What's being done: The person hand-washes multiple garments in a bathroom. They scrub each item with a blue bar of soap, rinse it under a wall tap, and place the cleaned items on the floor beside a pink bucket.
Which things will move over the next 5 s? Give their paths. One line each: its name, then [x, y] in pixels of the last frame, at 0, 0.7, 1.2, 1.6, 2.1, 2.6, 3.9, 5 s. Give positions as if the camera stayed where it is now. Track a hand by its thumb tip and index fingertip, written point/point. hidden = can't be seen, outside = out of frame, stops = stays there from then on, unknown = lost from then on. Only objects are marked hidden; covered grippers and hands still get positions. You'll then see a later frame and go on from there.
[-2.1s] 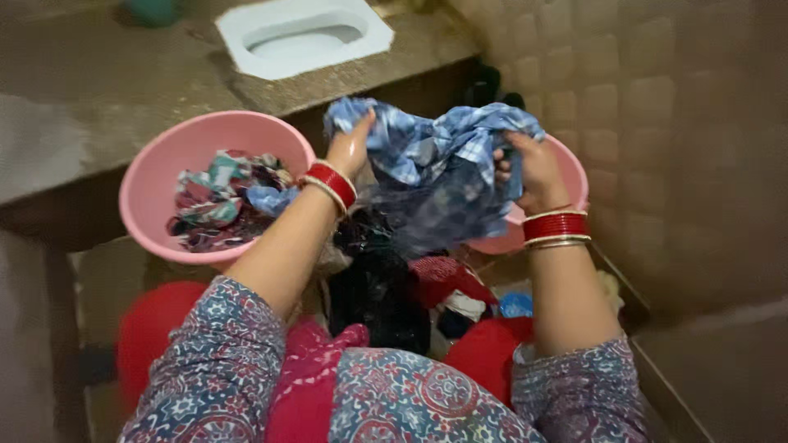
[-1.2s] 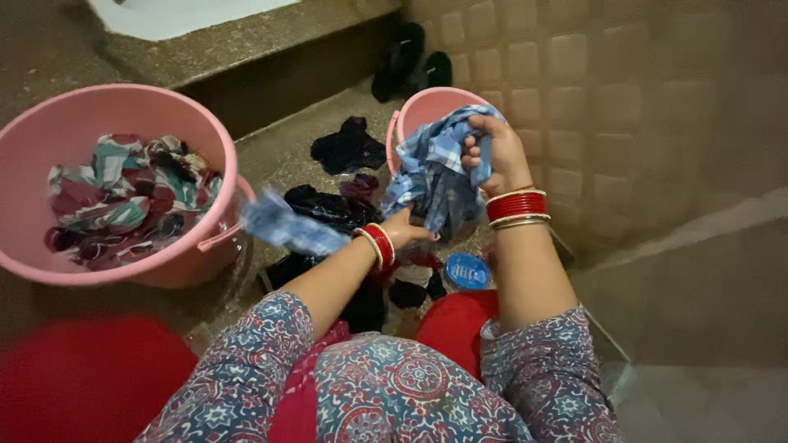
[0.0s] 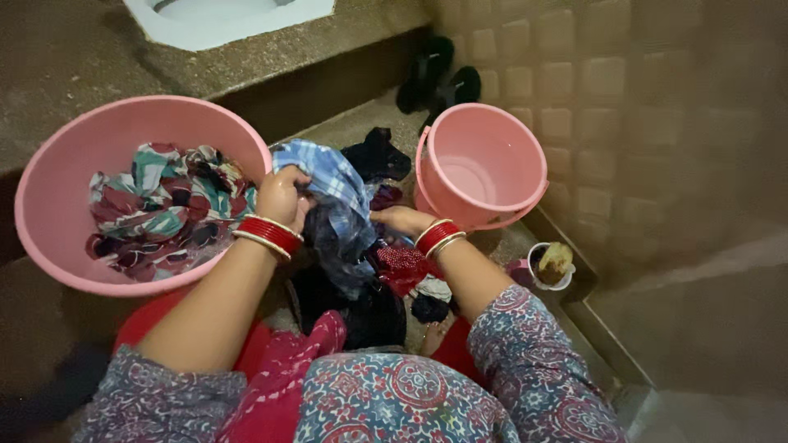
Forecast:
blue plaid shirt: [335, 209] [349, 236] [327, 243] [346, 232] [336, 219] [359, 222] [360, 228] [386, 198]
left hand: [303, 173]/[304, 168] [359, 201]/[366, 153] [330, 187]/[334, 182] [296, 186]/[295, 183] [300, 168]/[297, 157] [348, 173]/[374, 176] [346, 175]/[374, 183] [387, 235]/[385, 217]
right hand: [370, 215]/[372, 230] [372, 195]/[373, 197] [341, 244]/[331, 222] [420, 191]/[418, 190] [393, 218]/[395, 218] [427, 135]/[423, 145] [376, 188]/[369, 160] [435, 103]/[441, 112]

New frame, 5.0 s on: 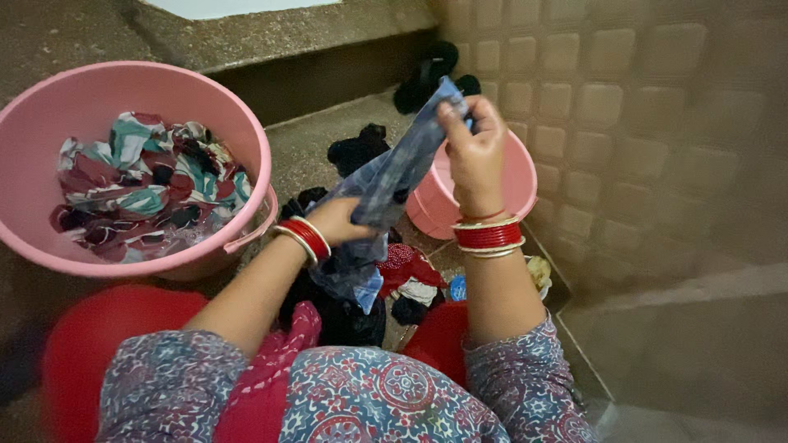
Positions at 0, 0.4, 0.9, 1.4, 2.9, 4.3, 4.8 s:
blue plaid shirt: [382, 197] [393, 184] [331, 239] [336, 232] [357, 195] [361, 196] [339, 240]
left hand: [377, 233]/[375, 216] [321, 173]/[326, 179] [321, 167]/[328, 170] [330, 188]/[336, 174] [298, 202]/[300, 164] [323, 159]/[367, 160] [337, 169]/[376, 174]
right hand: [443, 109]/[448, 119] [520, 112]/[522, 125] [342, 232]/[348, 195] [348, 176]/[348, 185] [286, 218]/[282, 178] [299, 243]/[293, 219] [358, 176]/[354, 152]

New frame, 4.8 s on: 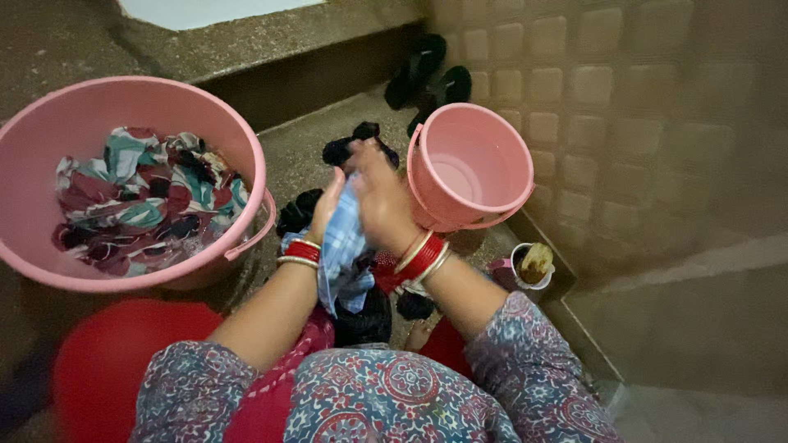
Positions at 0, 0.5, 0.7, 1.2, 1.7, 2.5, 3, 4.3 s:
blue plaid shirt: [342, 244] [350, 238] [362, 199] [354, 238] [354, 241] [355, 249] [317, 183] [348, 217]
blue soap bar: hidden hidden hidden [395, 164] [402, 187] hidden hidden hidden
left hand: [335, 172]/[375, 175] [344, 176]/[381, 179] [330, 177]/[357, 169] [338, 171]/[388, 180] [366, 192]/[373, 192] [353, 186]/[378, 191] [259, 115]/[298, 101] [278, 172]/[267, 153]
right hand: [357, 178]/[350, 155] [366, 157]/[361, 148] [319, 228]/[317, 211] [385, 157]/[385, 157] [402, 170]/[406, 149] [381, 172]/[377, 162] [368, 233]/[350, 192] [424, 181]/[431, 182]

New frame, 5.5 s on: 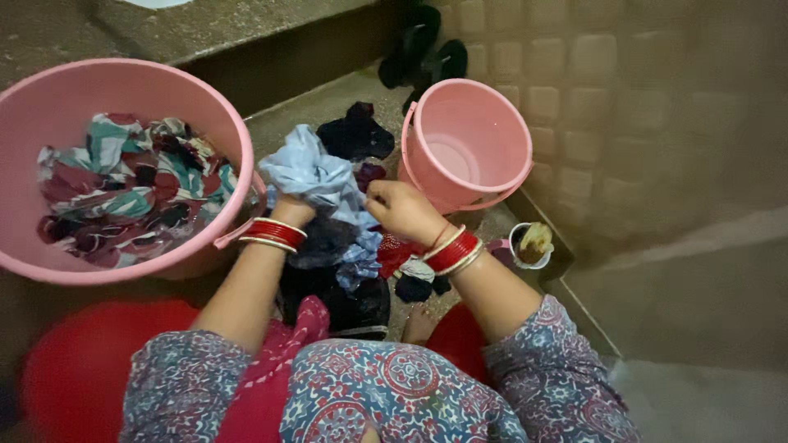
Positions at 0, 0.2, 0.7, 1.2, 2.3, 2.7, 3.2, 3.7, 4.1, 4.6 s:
blue plaid shirt: [323, 199] [325, 189] [315, 185] [310, 197] [298, 204] [312, 213] [308, 198] [329, 197] [338, 211] [314, 209]
blue soap bar: hidden hidden hidden hidden hidden [363, 156] [384, 210] [398, 187] [412, 165] [369, 162]
left hand: [335, 174]/[319, 150] [339, 173]/[324, 149] [322, 165]/[308, 144] [320, 171]/[310, 151] [324, 181]/[323, 166] [333, 184]/[334, 170] [323, 173]/[327, 161] [352, 174]/[358, 164] [357, 188]/[364, 180] [349, 188]/[357, 181]
right hand: [365, 205]/[373, 202] [354, 216]/[368, 182] [346, 255]/[350, 247] [320, 280]/[327, 276] [311, 192]/[312, 169] [355, 158]/[356, 152] [366, 187]/[364, 165] [380, 161]/[371, 148] [403, 123]/[401, 119] [330, 196]/[322, 163]

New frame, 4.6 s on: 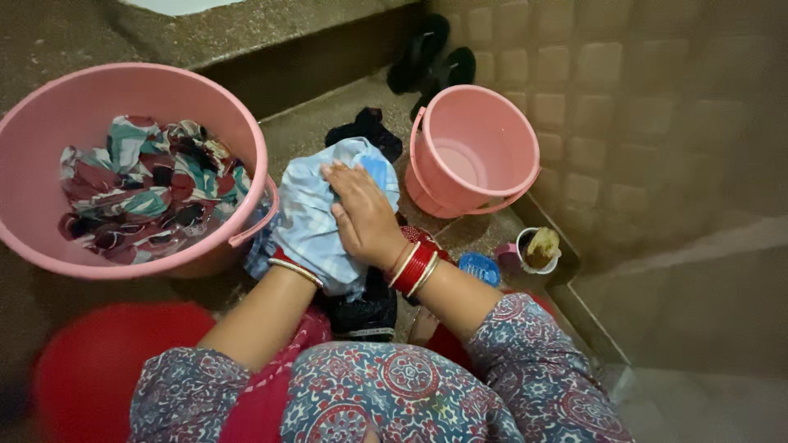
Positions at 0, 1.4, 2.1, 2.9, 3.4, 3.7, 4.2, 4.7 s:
blue plaid shirt: [320, 215] [351, 217] [328, 239] [372, 252] [372, 254] [372, 252] [378, 229] [353, 228]
blue soap bar: [376, 170] [434, 155] [459, 183] [489, 217] [478, 210] [471, 205] [456, 196] hidden
left hand: [355, 195]/[363, 188] [383, 201]/[389, 201] [411, 268]/[404, 270] [341, 223]/[339, 225] [386, 177]/[379, 173] [369, 244]/[368, 214] [327, 179]/[328, 158] [365, 198]/[372, 175]
right hand: [336, 202]/[329, 170] [416, 156]/[420, 150] [389, 239]/[391, 238] [476, 231]/[477, 231] [382, 233]/[384, 213] [432, 203]/[425, 202] [444, 202]/[437, 193] [392, 240]/[398, 238]

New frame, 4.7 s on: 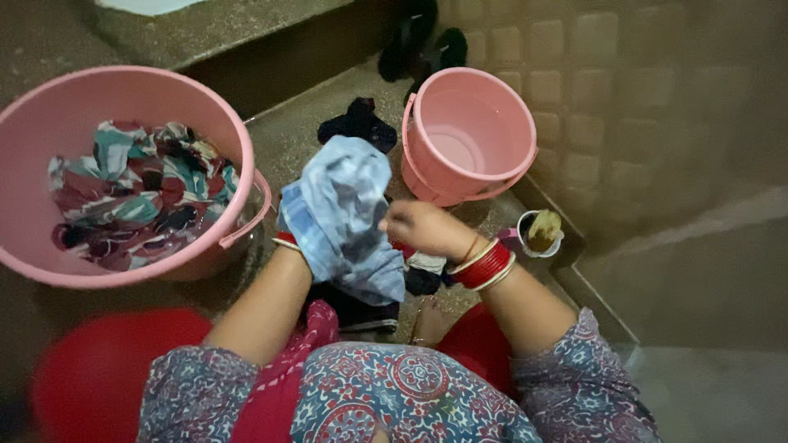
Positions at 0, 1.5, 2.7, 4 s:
blue plaid shirt: [345, 219] [350, 203] [330, 218] [322, 225]
left hand: [356, 188]/[360, 165] [337, 161]/[339, 142] [349, 177]/[357, 161] [348, 190]/[354, 177]
right hand: [384, 229]/[391, 227] [438, 158]/[436, 163] [392, 168]/[387, 160] [322, 178]/[314, 133]

